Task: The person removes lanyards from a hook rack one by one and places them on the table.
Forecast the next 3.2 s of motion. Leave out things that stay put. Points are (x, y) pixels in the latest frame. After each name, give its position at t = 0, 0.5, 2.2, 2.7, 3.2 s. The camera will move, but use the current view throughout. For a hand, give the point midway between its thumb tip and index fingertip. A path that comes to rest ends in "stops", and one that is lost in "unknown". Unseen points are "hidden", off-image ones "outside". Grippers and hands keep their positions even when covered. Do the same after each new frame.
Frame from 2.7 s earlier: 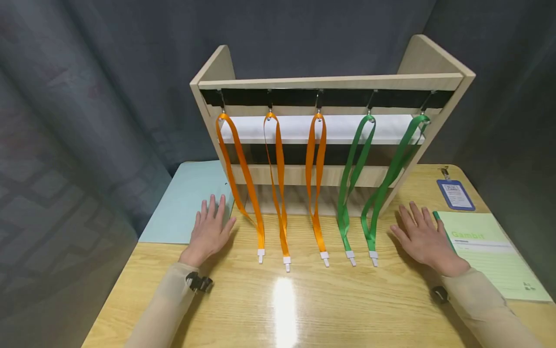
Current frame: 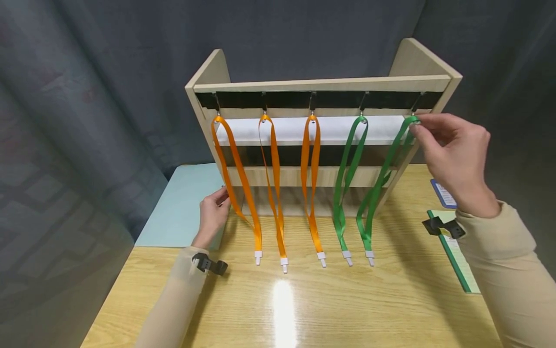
green lanyard: (381, 182) (388, 182) hidden hidden (491, 146)
right hand: (424, 120) (437, 114) unknown

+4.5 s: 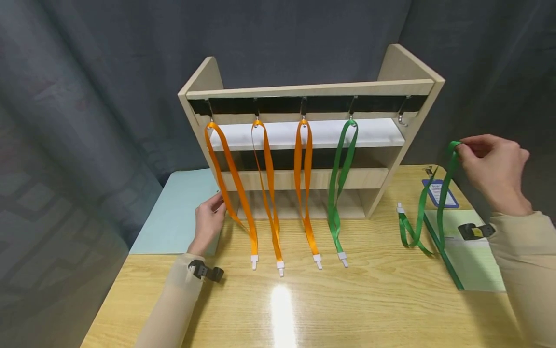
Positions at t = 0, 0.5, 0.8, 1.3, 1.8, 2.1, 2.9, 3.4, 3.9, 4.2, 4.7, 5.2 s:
green lanyard: (423, 211) (422, 217) (418, 220) (411, 225) stops
green lanyard: (338, 187) (338, 187) (338, 187) (338, 187) (338, 187) (338, 187) (338, 187) (338, 187) (339, 186) (343, 187) (364, 183) (399, 173)
right hand: (473, 143) (448, 165) (437, 176) (421, 207) (415, 214) (416, 208) (388, 168) (366, 132) (362, 126) (370, 126) (412, 117) (465, 86)

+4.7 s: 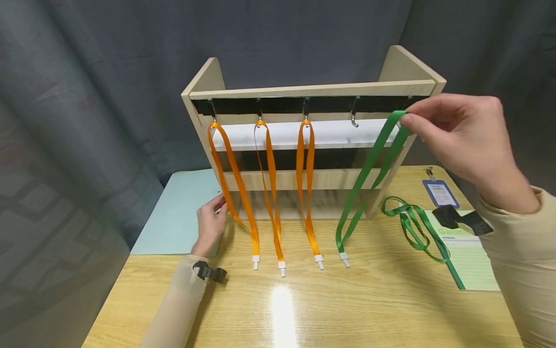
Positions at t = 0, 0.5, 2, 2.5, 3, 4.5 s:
green lanyard: (365, 184) (400, 173) hidden (452, 278) (426, 276) (419, 283)
right hand: (414, 117) (467, 87) unknown

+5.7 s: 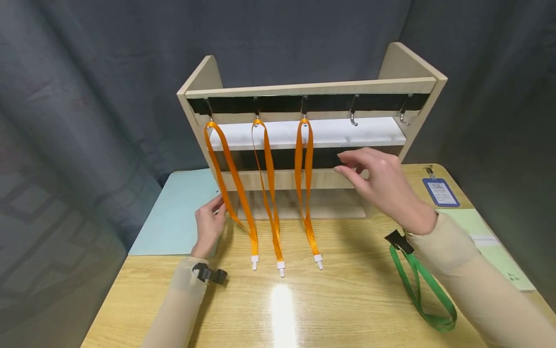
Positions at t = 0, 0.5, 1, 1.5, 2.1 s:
right hand: (343, 165) (315, 134) (310, 127) (323, 120) unknown

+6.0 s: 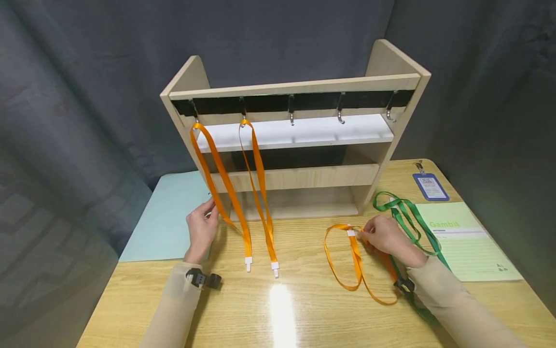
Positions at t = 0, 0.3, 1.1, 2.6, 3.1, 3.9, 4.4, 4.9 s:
right hand: (366, 238) (366, 240) (367, 216) (269, 151) (252, 130) stops

